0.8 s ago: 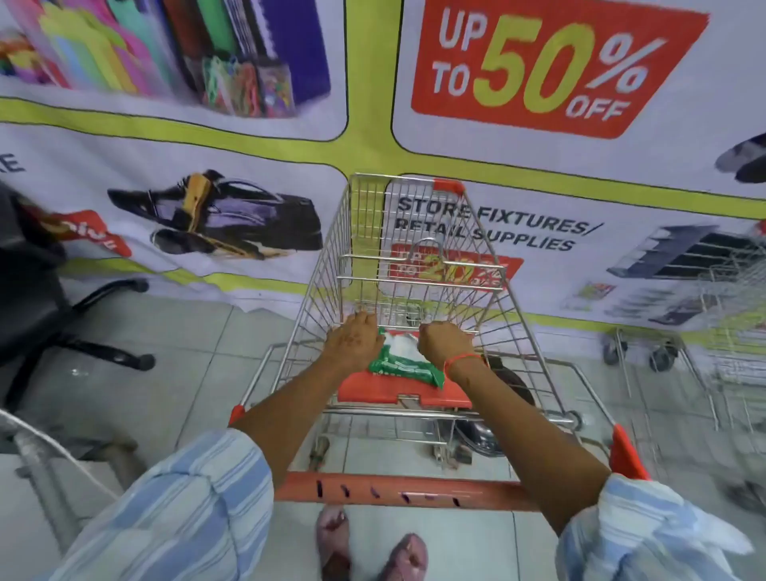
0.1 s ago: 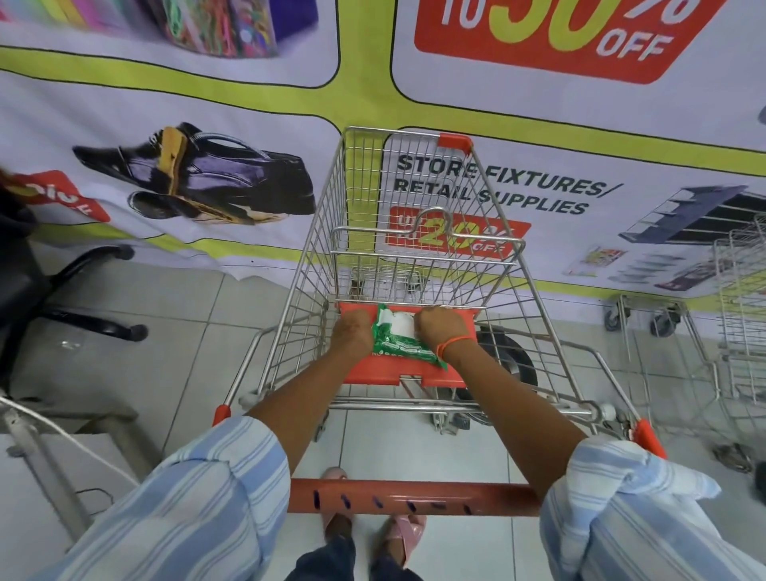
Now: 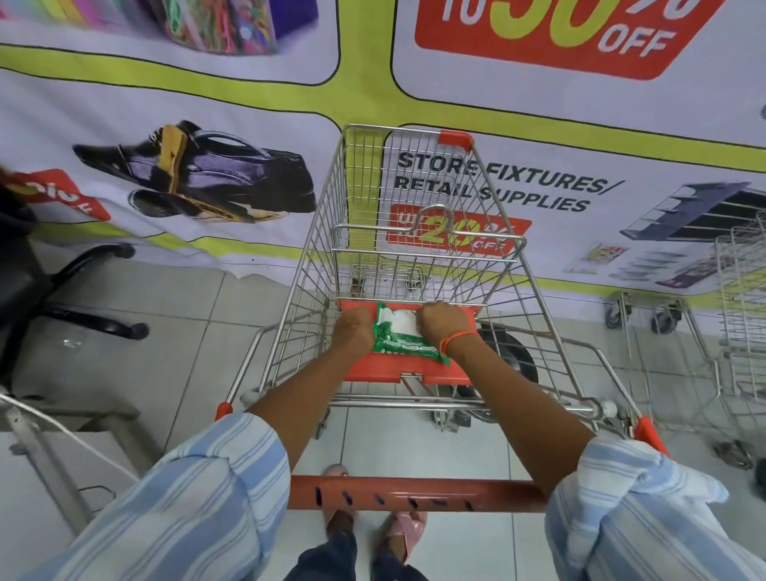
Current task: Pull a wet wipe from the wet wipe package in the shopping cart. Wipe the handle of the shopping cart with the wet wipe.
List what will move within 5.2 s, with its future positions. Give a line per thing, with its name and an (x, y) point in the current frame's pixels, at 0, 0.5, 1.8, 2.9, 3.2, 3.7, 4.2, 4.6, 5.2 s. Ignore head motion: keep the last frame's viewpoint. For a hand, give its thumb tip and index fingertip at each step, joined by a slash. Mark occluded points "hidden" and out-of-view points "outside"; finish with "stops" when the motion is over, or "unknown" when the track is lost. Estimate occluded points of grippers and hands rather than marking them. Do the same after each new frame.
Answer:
white wet wipe: (405, 321) (416, 322) (421, 389) (356, 499) (337, 483) (391, 479) (452, 493) (351, 493) (333, 491)
left hand: (362, 334)/(363, 339) (365, 338)/(361, 334) (356, 352)/(360, 365) (228, 488)/(228, 449) (224, 478)/(223, 439) (232, 482)/(229, 444) (225, 479)/(225, 441) (220, 481)/(221, 435) (226, 471)/(219, 424)
right hand: (427, 321)/(426, 319) (425, 303)/(436, 312) (427, 389)/(430, 397) (355, 520)/(351, 485) (340, 505)/(322, 484) (405, 493)/(379, 479) (463, 510)/(433, 480) (351, 514)/(329, 480) (335, 511)/(308, 482)

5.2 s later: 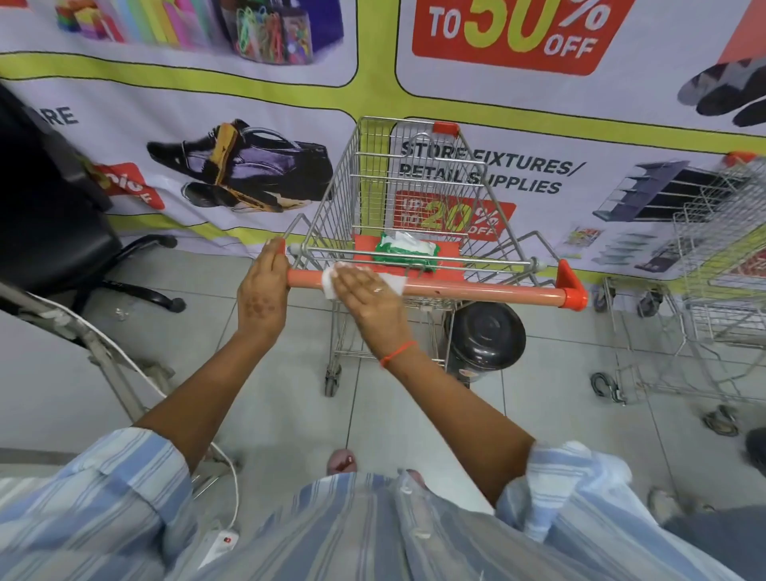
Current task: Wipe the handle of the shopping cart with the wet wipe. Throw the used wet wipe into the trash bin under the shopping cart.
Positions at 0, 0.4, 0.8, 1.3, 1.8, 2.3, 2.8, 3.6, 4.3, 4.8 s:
white wet wipe: (353, 281) (464, 289) (358, 281) (509, 292) (425, 288) (408, 286) (377, 287) (553, 337) (557, 319) (558, 299)
left hand: (282, 287)/(279, 253) (286, 289)/(282, 253) (283, 289)/(282, 253) (284, 296)/(284, 262) (279, 293)/(280, 256) (283, 291)/(281, 256) (280, 300)/(280, 259) (462, 348)/(458, 321) (527, 335)/(535, 310) (550, 339)/(538, 337)
right hand: (355, 293)/(338, 276) (468, 304)/(446, 278) (351, 294)/(335, 279) (502, 307)/(488, 286) (433, 299)/(418, 282) (414, 292)/(406, 275) (390, 304)/(372, 285) (565, 349)/(567, 334) (570, 324)/(565, 316) (570, 304)/(564, 300)

